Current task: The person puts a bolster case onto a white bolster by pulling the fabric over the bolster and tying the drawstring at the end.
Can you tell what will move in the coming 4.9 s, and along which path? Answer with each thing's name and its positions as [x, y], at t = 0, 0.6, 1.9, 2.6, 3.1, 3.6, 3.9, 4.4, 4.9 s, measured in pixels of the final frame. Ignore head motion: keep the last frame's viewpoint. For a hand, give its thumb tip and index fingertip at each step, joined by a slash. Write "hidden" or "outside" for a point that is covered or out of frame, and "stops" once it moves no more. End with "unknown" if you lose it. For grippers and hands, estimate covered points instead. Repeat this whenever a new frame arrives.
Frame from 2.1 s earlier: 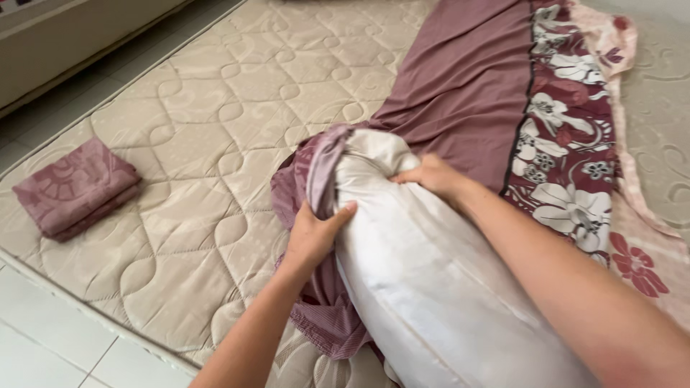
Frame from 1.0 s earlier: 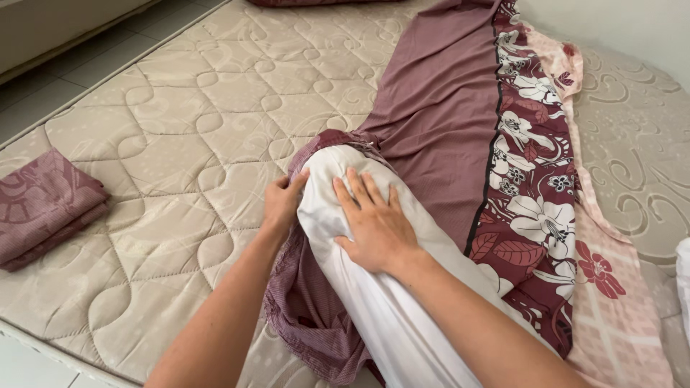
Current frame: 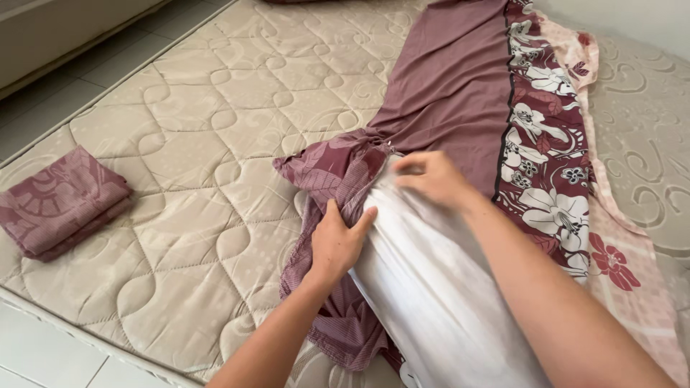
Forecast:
white bolster: [442, 286] [448, 267] [453, 297] [483, 273] [449, 280] [449, 281] [445, 274] [441, 255] [425, 267]
mauve patterned drawstring bolster case: [334, 172] [359, 140] [369, 165] [410, 111] [363, 135] [374, 157] [364, 150] [375, 136] [385, 122]
left hand: [373, 209]/[342, 209] [375, 191]/[364, 202] [393, 220]/[378, 221] [413, 197]/[404, 196] [369, 172]/[345, 162] [401, 215]/[385, 220] [373, 211]/[369, 197] [381, 196]/[360, 189] [368, 153]/[360, 162]
right hand: [393, 182]/[390, 167] [417, 166]/[448, 135] [409, 230]/[394, 201] [431, 195]/[481, 152] [362, 246]/[375, 187] [391, 231]/[395, 193] [439, 191]/[449, 168] [434, 190]/[441, 185] [374, 243]/[404, 190]

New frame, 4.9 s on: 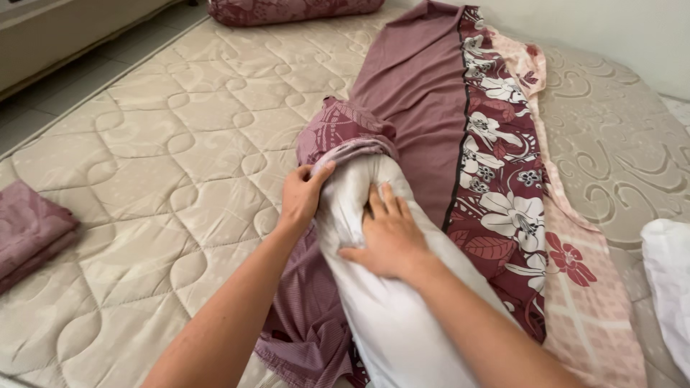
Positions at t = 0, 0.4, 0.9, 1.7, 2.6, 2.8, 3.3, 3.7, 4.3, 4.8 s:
white bolster: [390, 275] [395, 302] [406, 287] [372, 279] [384, 290] [384, 287] [374, 283] [363, 280] [381, 297] [378, 285]
mauve patterned drawstring bolster case: [345, 135] [346, 167] [333, 164] [337, 136] [334, 155] [336, 153] [358, 125] [344, 130] [343, 153] [342, 146]
left hand: [330, 166]/[324, 175] [386, 246]/[363, 243] [374, 248]/[337, 249] [308, 203]/[316, 210] [351, 234]/[320, 211] [360, 225]/[325, 200] [311, 197]/[326, 197] [306, 185]/[307, 189] [352, 253]/[326, 241] [359, 218]/[324, 202]
right hand: [338, 254]/[366, 200] [347, 250]/[345, 206] [410, 233]/[407, 239] [333, 253]/[361, 198] [396, 224]/[421, 205] [386, 231]/[387, 236] [328, 241]/[359, 194] [321, 258]/[327, 194] [352, 242]/[347, 215] [398, 226]/[394, 232]

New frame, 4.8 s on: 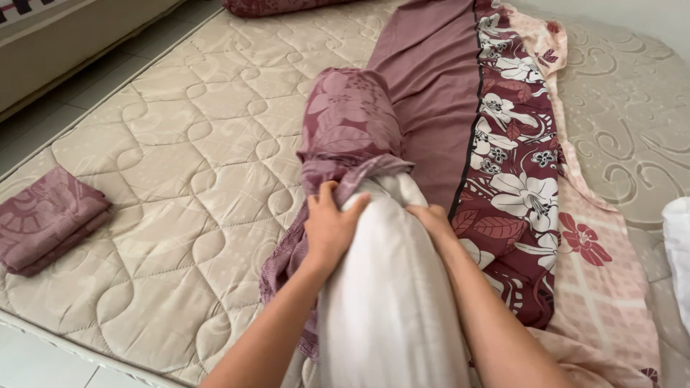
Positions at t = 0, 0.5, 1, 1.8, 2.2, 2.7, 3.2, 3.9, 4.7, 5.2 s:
white bolster: [388, 264] [406, 224] [395, 241] [424, 238] [381, 211] [354, 196] [345, 218] [352, 230] [339, 257] [339, 240]
mauve patterned drawstring bolster case: [350, 127] [333, 92] [331, 115] [334, 126] [310, 109] [346, 88] [328, 104] [331, 110] [332, 120] [321, 120]
left hand: [368, 197]/[334, 183] [341, 194]/[340, 201] [319, 179]/[318, 173] [373, 217]/[349, 219] [349, 167]/[338, 177] [311, 159]/[309, 165] [307, 177]/[306, 176] [326, 187]/[312, 189] [366, 196]/[356, 203] [343, 196]/[326, 200]
right hand: [409, 208]/[405, 214] [362, 171]/[366, 121] [346, 201]/[346, 166] [434, 202]/[434, 201] [388, 175]/[390, 161] [333, 168]/[364, 137] [324, 177]/[335, 156] [342, 221]/[353, 176] [324, 227]/[322, 204] [370, 214]/[375, 218]

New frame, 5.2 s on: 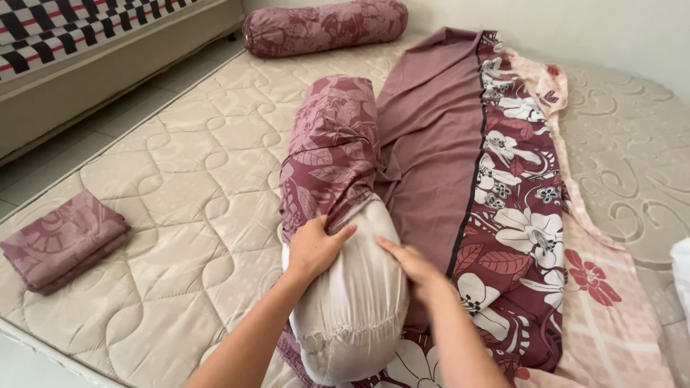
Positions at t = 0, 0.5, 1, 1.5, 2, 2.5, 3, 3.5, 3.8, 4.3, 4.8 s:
white bolster: [347, 269] [353, 216] [332, 236] [344, 256] [326, 227] [305, 243] [342, 272] [333, 252] [312, 249] [329, 244] [327, 255]
mauve patterned drawstring bolster case: [332, 153] [290, 124] [263, 137] [275, 153] [271, 140] [272, 130] [285, 166] [285, 159] [255, 150] [245, 164] [243, 175]
left hand: [353, 226]/[335, 229] [315, 219]/[313, 225] [301, 201]/[296, 209] [329, 232]/[304, 242] [309, 208]/[305, 205] [277, 179]/[266, 182] [322, 247]/[320, 262] [314, 239]/[307, 235] [271, 255]/[277, 263] [302, 243]/[309, 252] [310, 265]/[280, 261]
right hand: [379, 244]/[383, 248] [325, 216]/[329, 196] [305, 265]/[308, 213] [355, 232]/[357, 201] [338, 203]/[345, 188] [285, 250]/[297, 188] [323, 238]/[326, 202] [338, 228]/[336, 212] [291, 265]/[281, 218] [303, 276]/[294, 233] [344, 235]/[357, 211]

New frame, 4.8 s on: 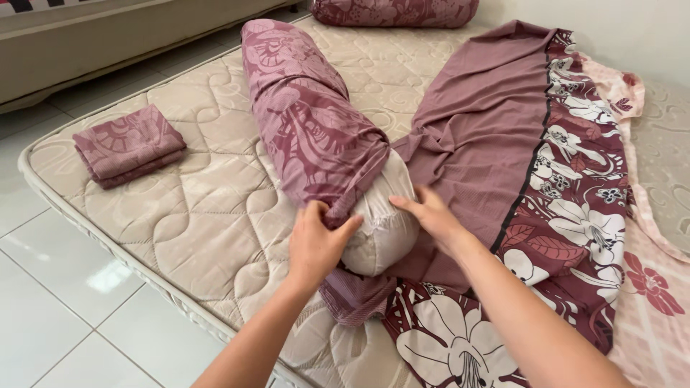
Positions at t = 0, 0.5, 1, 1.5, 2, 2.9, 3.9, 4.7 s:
white bolster: [377, 210] [328, 198] [322, 179] [343, 163] [394, 202] hidden hidden hidden
mauve patterned drawstring bolster case: [309, 121] [291, 98] [304, 138] [327, 140] [347, 120] [348, 137] [352, 148] [348, 144]
left hand: [357, 220]/[327, 212] [287, 174]/[282, 162] [354, 255]/[344, 244] [322, 231]/[322, 204] [372, 178]/[376, 159] [335, 239]/[342, 219] [441, 224]/[451, 211] [359, 222]/[375, 221]
right hand: [392, 201]/[405, 183] [309, 226]/[332, 175] [315, 233]/[324, 187] [377, 223]/[382, 205] [440, 201]/[461, 190] [466, 218]/[464, 214] [461, 221]/[461, 219] [431, 245]/[448, 275]

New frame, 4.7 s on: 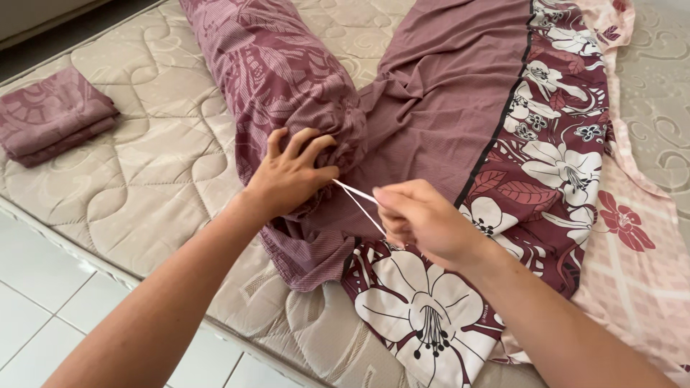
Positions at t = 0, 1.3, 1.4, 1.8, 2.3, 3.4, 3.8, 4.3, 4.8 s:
left hand: [315, 178]/[332, 175] [309, 185]/[319, 179] [310, 184]/[320, 176] [313, 185]/[321, 179] [318, 200]/[321, 191] [243, 196]/[240, 210] [247, 169]/[258, 182] [267, 177]/[273, 194] [243, 163]/[254, 166]
right hand: [380, 193]/[397, 222] [324, 202]/[336, 194] [326, 186]/[329, 194] [327, 185]/[345, 205] [344, 186]/[352, 201] [411, 159]/[416, 177] [414, 159]/[420, 177] [426, 167]/[432, 187] [421, 155]/[416, 166]

